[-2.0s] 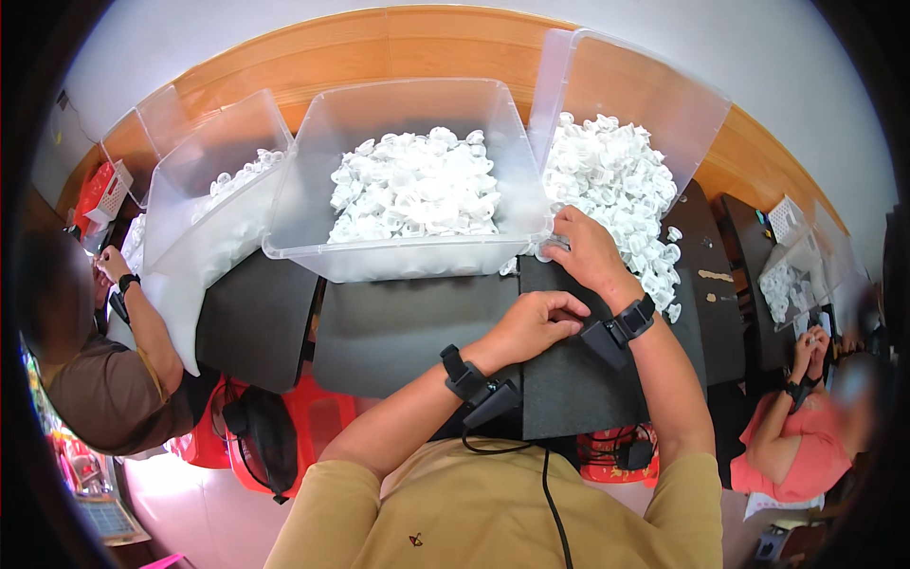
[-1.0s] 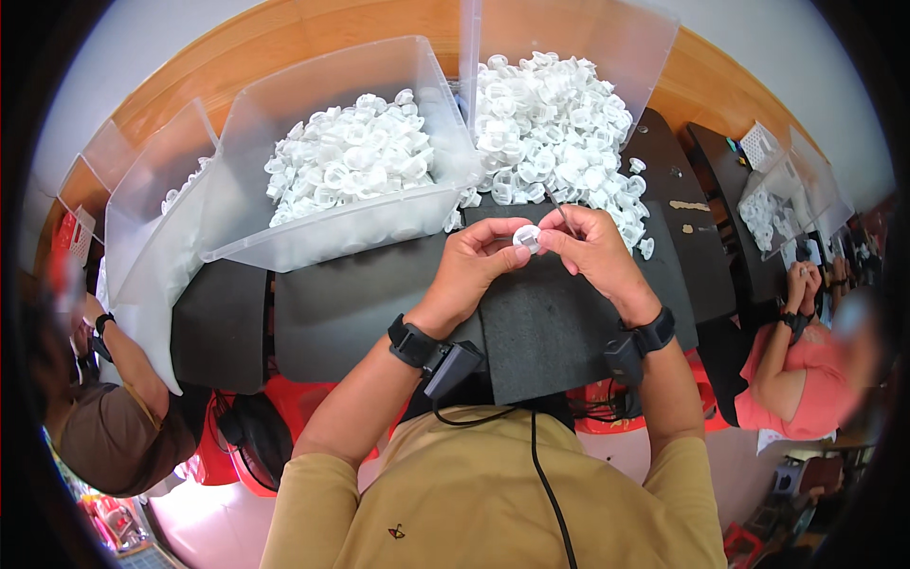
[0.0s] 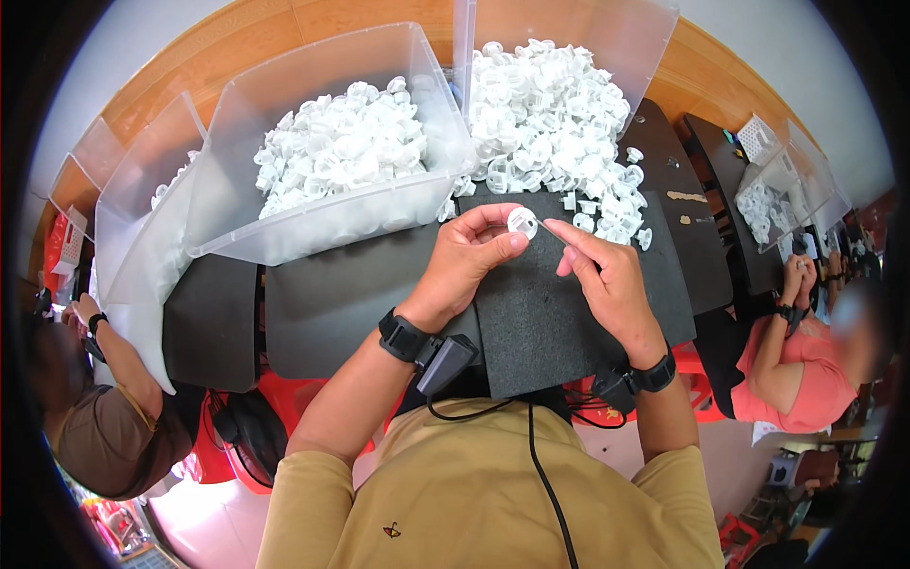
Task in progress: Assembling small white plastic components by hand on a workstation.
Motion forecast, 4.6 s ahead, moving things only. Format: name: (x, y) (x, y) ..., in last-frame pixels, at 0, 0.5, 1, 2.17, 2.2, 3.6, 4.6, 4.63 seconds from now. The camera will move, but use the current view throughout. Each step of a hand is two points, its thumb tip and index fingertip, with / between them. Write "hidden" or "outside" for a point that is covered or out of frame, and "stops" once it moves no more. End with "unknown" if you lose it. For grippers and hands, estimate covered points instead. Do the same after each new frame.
left hand: (519, 236)/(520, 210) (523, 243)/(522, 213) (525, 244)/(524, 215) (527, 249)/(527, 222) (527, 248)/(527, 221) (532, 253)/(534, 226) (522, 239)/(518, 206) (521, 238)/(517, 204)
right hand: (576, 253)/(551, 223) (573, 256)/(551, 230) (576, 257)/(553, 228) (593, 241)/(572, 227) (591, 244)/(570, 229) (548, 233)/(547, 234) (554, 230)/(545, 229) (557, 231)/(548, 228)

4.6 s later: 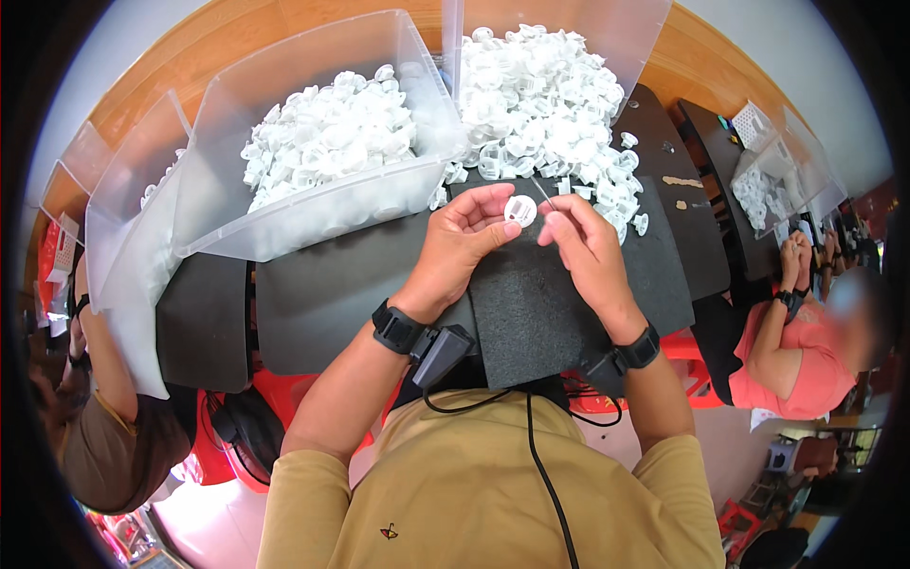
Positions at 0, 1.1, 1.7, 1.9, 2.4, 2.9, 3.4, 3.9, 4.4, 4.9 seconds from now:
thin metal tool with blue handle: (547, 198) (542, 232) (537, 232) (541, 238) (560, 223) (548, 204) (546, 236) (538, 228) (532, 235) (520, 220)
left hand: (515, 224)/(510, 190) (517, 230)/(514, 198) (517, 233)/(514, 198) (522, 243)/(522, 213) (516, 235)/(511, 205) (520, 235)/(519, 205) (510, 223)/(512, 193) (511, 226)/(511, 200) (507, 230)/(506, 204) (503, 227)/(500, 205)
right hand: (552, 217)/(543, 214) (573, 255)/(550, 226) (566, 259)/(547, 228) (575, 263)/(554, 235) (569, 242)/(559, 219) (543, 218)/(537, 199) (562, 262)/(554, 239) (564, 263)/(549, 226) (550, 259)/(533, 229) (549, 260)/(535, 217)

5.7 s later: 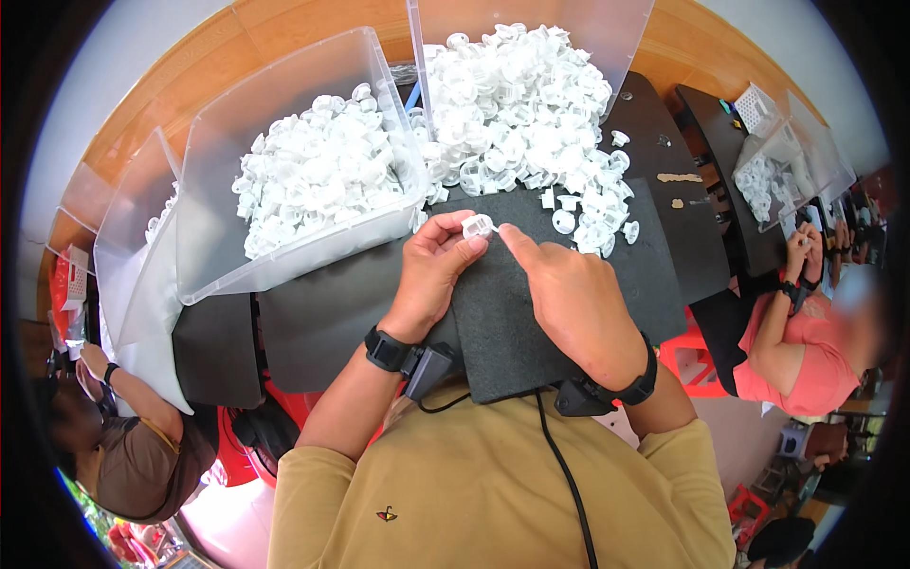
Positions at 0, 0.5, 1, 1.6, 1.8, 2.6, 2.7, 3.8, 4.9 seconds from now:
thin metal tool with blue handle: (499, 230) (490, 233) (490, 229) (486, 231) (486, 231) (502, 238) (499, 239) (500, 241) (499, 249)
small white plastic component: (478, 228) (473, 226) (473, 226) (471, 225) (473, 225) (486, 233) (486, 234) (487, 234) (492, 240)
left hand: (477, 241)/(472, 217) (472, 240)/(469, 207) (474, 240)/(469, 209) (474, 241)/(468, 208) (475, 241)/(469, 208) (487, 248)/(483, 218) (488, 250)/(485, 221) (487, 249)/(485, 223) (489, 255)/(489, 231)
right hand: (536, 273)/(514, 233) (525, 269)/(505, 232) (524, 268)/(508, 230) (522, 266)/(502, 227) (518, 268)/(502, 228) (545, 264)/(513, 232) (545, 263)/(513, 234) (545, 263)/(512, 235) (537, 268)/(519, 245)

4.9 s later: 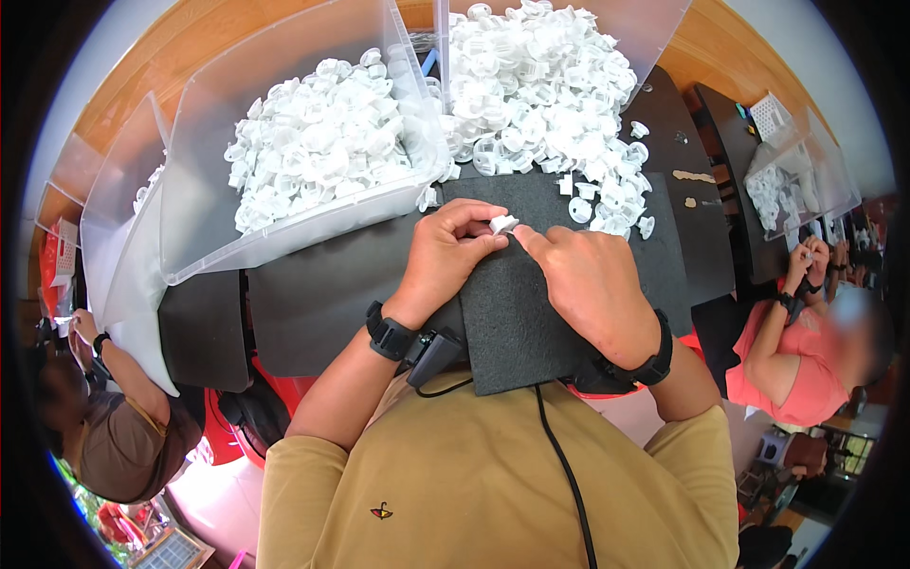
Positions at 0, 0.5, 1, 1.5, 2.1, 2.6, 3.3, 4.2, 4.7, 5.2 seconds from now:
thin metal tool with blue handle: (512, 233) (533, 202) (530, 27) (478, 94) (550, 162) (539, 181) (535, 193) (532, 218) stops
small white plastic component: (503, 223) (509, 224) (395, 25) hidden hidden hidden hidden hidden hidden hidden
small white plastic component: hidden hidden hidden hidden (541, 176) (512, 200) (501, 204) stops
left hand: (500, 239)/(501, 213) (503, 238)/(500, 196) (511, 250)/(517, 213) (513, 256)/(519, 210) (505, 232)/(488, 173) (506, 231)/(493, 178) (497, 218)/(499, 192) (495, 220)/(496, 197) unknown
right hand: (552, 257)/(534, 231) (538, 240)/(537, 201) (497, 59)/(490, 38) (484, 122)/(479, 89) (547, 180)/(543, 150) (520, 195)/(522, 191) (516, 202)/(514, 204) (554, 238)/(532, 210) stops

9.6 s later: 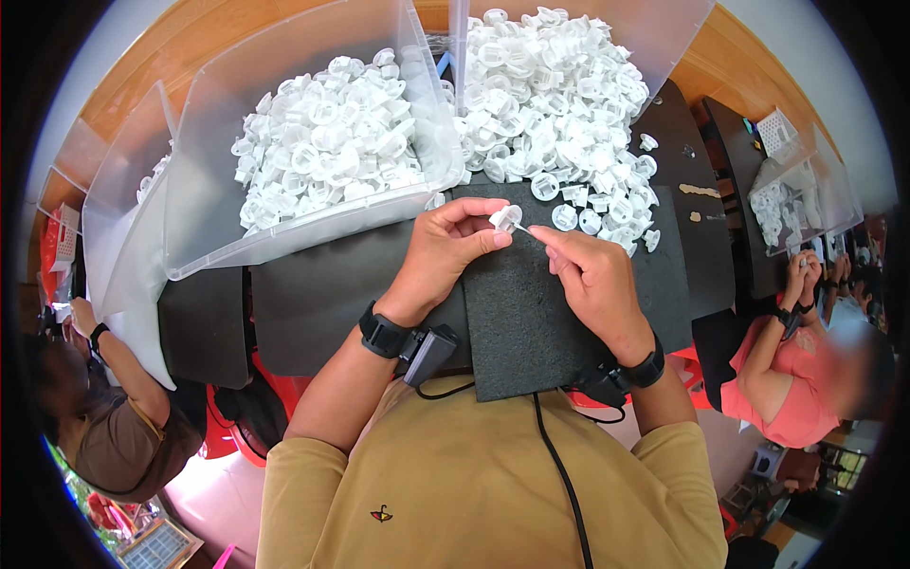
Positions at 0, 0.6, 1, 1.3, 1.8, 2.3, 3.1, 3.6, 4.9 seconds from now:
thin metal tool with blue handle: (528, 230) (524, 232) (531, 229) (531, 229) (528, 237) (539, 225) (518, 235) (535, 224) (526, 209)
left hand: (504, 239)/(504, 207) (506, 236)/(507, 207) (507, 233)/(506, 204) (507, 235)/(506, 205) (513, 250)/(514, 220) (507, 238)/(507, 209) (507, 242)/(507, 211) (500, 228)/(504, 203) (496, 221)/(500, 196)
right hand: (556, 253)/(536, 229) (553, 254)/(535, 231) (561, 254)/(541, 230) (561, 250)/(541, 227) (563, 256)/(542, 233) (572, 246)/(554, 228) (553, 257)/(536, 235) (577, 254)/(553, 223) (565, 247)/(548, 211)

